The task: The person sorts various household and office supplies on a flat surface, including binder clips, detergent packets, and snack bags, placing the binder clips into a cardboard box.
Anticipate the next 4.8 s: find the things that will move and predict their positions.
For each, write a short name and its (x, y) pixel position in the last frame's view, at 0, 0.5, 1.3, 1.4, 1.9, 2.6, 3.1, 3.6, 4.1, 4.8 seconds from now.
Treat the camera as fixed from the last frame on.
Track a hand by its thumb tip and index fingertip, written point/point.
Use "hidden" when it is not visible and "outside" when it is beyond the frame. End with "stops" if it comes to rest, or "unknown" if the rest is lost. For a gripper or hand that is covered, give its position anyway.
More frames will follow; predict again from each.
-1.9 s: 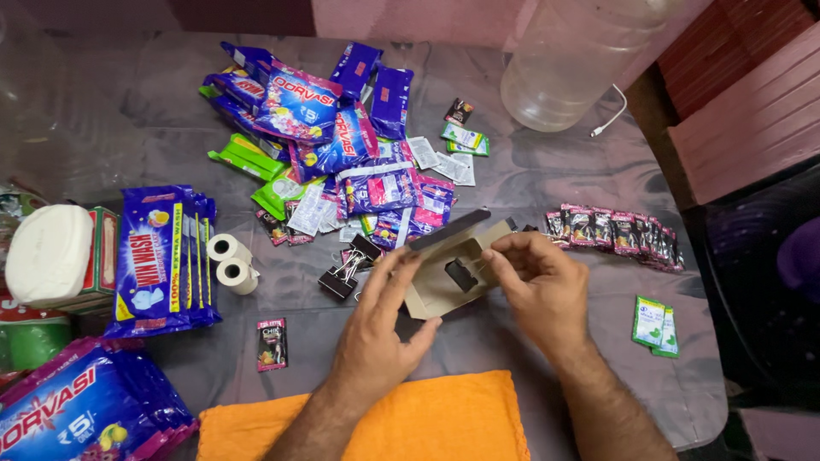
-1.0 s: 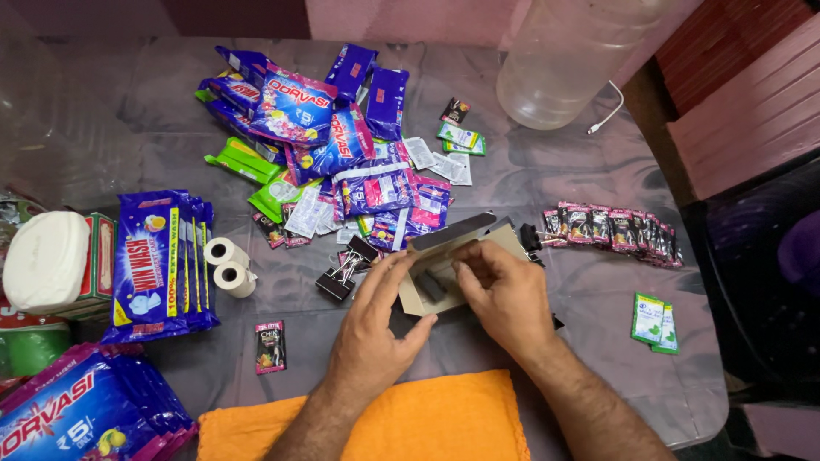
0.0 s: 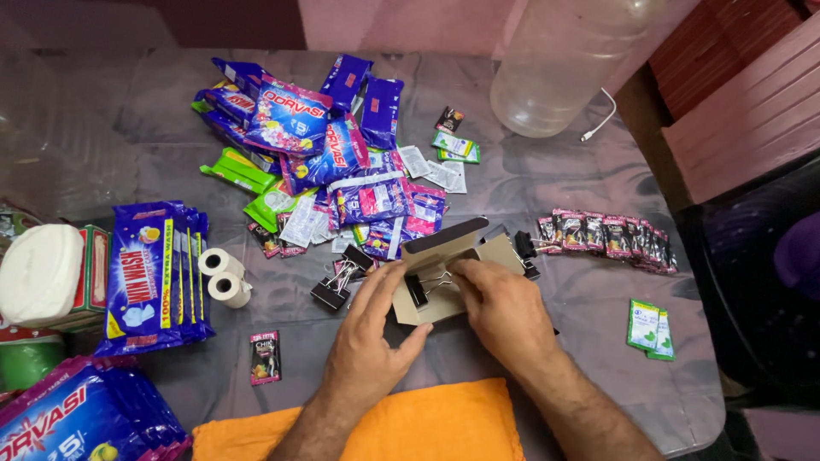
black binder clip: (548, 325) (548, 325) (548, 325) (550, 315) (536, 268) (453, 275) (455, 271) (461, 259) (461, 269) (464, 267)
right hand: (457, 279)/(454, 265) (426, 325)/(424, 289) (541, 338)/(559, 311) (544, 335)/(551, 315) (554, 260)/(545, 248) (460, 264)/(455, 255) (456, 287)/(459, 264) (463, 275)/(468, 263) (454, 275)/(462, 258) (542, 290)/(557, 274)

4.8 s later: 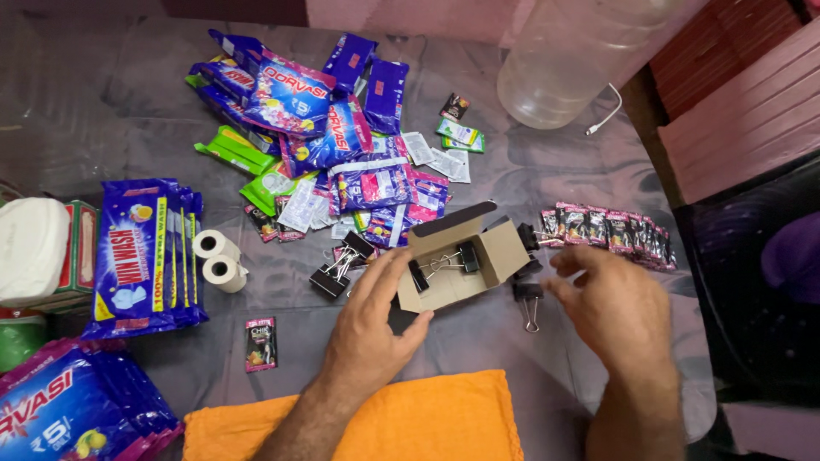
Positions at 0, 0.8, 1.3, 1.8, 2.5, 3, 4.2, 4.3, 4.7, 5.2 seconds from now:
black binder clip: (528, 295) (530, 306) (483, 279) (473, 268) (467, 259) (461, 263) (472, 262) (472, 263) (470, 264) (474, 254)
right hand: (545, 280)/(560, 264) (526, 321)/(525, 294) (479, 292)/(489, 276) (470, 265)/(476, 245) (473, 257)/(479, 238) (480, 259)/(466, 241) (484, 262)/(473, 244) (483, 263)/(472, 245) (484, 272)/(467, 243) (493, 270)/(486, 248)

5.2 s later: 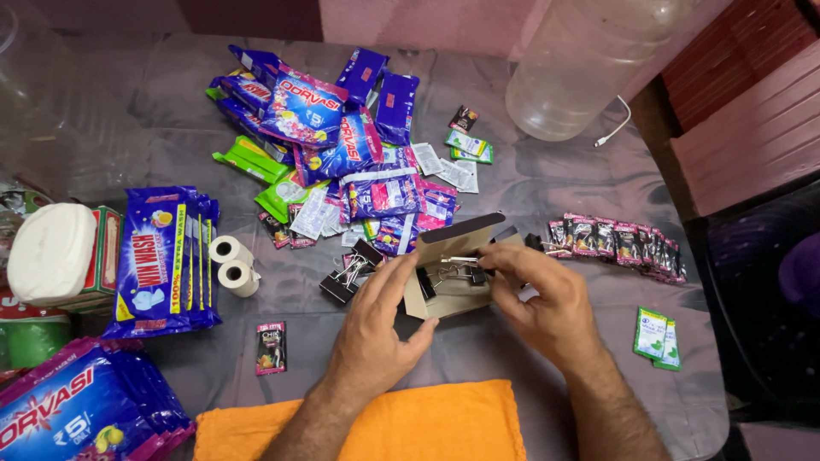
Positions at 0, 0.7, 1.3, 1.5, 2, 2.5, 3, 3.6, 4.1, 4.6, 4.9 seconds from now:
black binder clip: (477, 262) (484, 261) (481, 264) (478, 263) (450, 271) (451, 280) (453, 291) (451, 296) (451, 299) (450, 300) (444, 294)
right hand: (497, 280)/(491, 258) (493, 274)/(497, 246) (488, 281)/(493, 249) (485, 280)/(489, 253) (451, 283)/(463, 268) (469, 276)/(465, 258) (473, 287)/(456, 268) (471, 291)/(462, 282) (474, 293)/(454, 273) (465, 300)/(457, 277) (461, 303)/(460, 284)

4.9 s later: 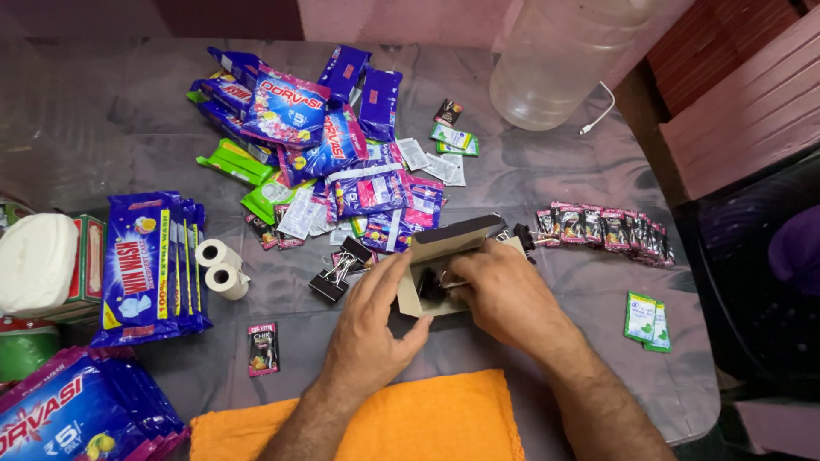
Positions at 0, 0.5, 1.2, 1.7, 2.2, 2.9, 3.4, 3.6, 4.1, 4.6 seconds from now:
black binder clip: hidden (512, 275) hidden hidden hidden hidden hidden hidden (496, 313) (495, 305)
black binder clip: (438, 288) (519, 219) (483, 240) (486, 239) (465, 256) (449, 261) (442, 264) (442, 267) (476, 247) (483, 239)
left hand: (427, 320)/(405, 251) (421, 315)/(398, 246) (440, 283)/(437, 282) (431, 284)/(428, 281) (444, 322)/(419, 266) (427, 320)/(405, 258) (425, 320)/(403, 254) (426, 320)/(404, 254) (426, 319)/(401, 251) (428, 313)/(400, 255)
right hand: (456, 296)/(454, 278) (517, 239)/(499, 239) (494, 247)/(492, 237) (496, 248)/(495, 235) (481, 265)/(473, 258) (457, 271)/(451, 286) (454, 275)/(443, 287) (453, 278)/(442, 290) (484, 262)/(460, 269) (491, 250)/(473, 256)

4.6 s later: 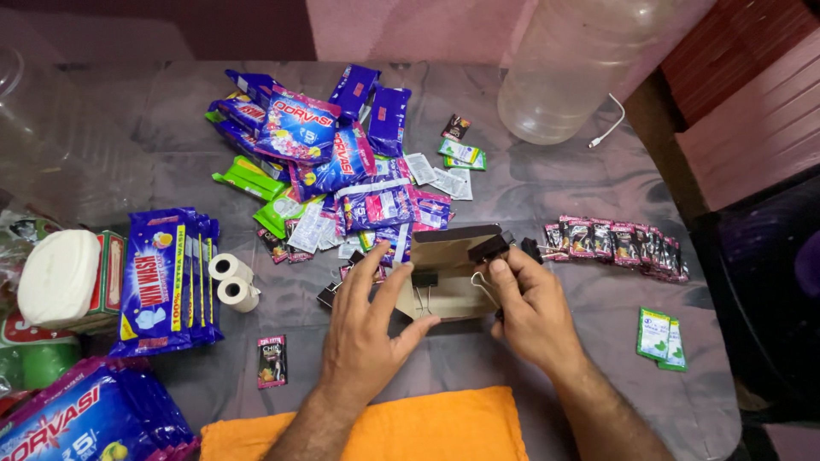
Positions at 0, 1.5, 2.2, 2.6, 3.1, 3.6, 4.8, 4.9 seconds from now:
small cardboard box: (452, 282) (489, 336) stops
black binder clip: (424, 280) (432, 305) (420, 322) (423, 321) (412, 321) (414, 324) (403, 331) (403, 320)
black binder clip: (487, 250) (507, 238) (504, 241) (501, 242) stops
left hand: (432, 322)/(405, 265) (430, 307)/(428, 292) (408, 312)/(418, 312) (424, 327)/(419, 315) (413, 304)/(413, 290) (409, 306)/(408, 304) (411, 323)/(398, 313) (407, 336)/(402, 314)
right hand: (495, 261)/(478, 266) (515, 252)/(497, 248) (511, 254)/(493, 257) (508, 254)/(491, 257) (506, 256)/(490, 256) (503, 256)/(490, 259) stops

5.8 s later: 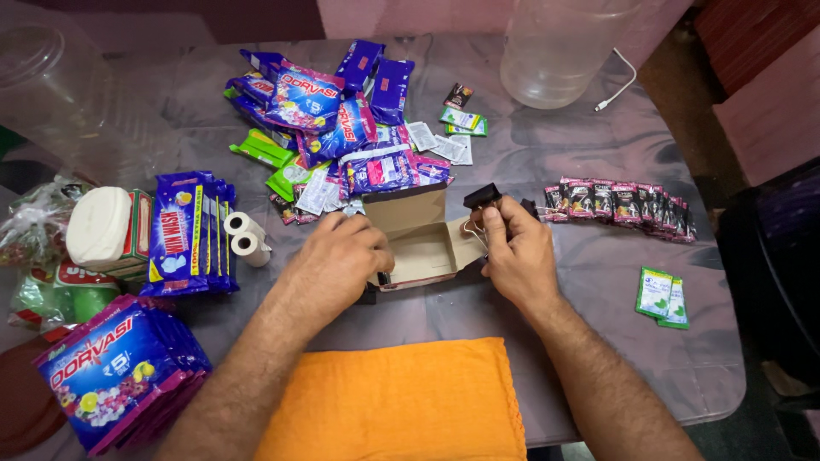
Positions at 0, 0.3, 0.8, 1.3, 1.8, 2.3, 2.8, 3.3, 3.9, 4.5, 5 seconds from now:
small cardboard box: (416, 243) (416, 243) (416, 243) (416, 243) (416, 243) (411, 242) (401, 231) (395, 220) (397, 224) (402, 239) (411, 241)
black binder clip: (382, 277) (385, 275) (389, 273) (393, 271) (398, 275) (400, 278) (400, 278) (400, 278) (396, 276) (395, 274) (383, 269)
black binder clip: (482, 197) (480, 198) (477, 198) (478, 198) (478, 199) (478, 201) (475, 199) (479, 200) (479, 204) (465, 234) (407, 351)
left hand: (367, 269)/(383, 269) (370, 267)/(392, 263) (392, 266)/(406, 263) (384, 246)/(395, 245) (380, 254)/(389, 251) (386, 263)/(393, 247) (404, 300)/(398, 232) (403, 292)/(393, 230) (383, 254)/(388, 233) (362, 234)/(371, 231) (357, 237)/(371, 228)
right hand: (486, 206)/(475, 216) (485, 208)/(475, 216) (484, 209)/(472, 213) (484, 208)/(472, 215) (483, 211)/(473, 220) (482, 210)/(471, 218) (480, 207)/(470, 216) (483, 209)/(471, 213) (484, 211)/(473, 215) (464, 242)/(452, 238) (418, 354)/(411, 351)

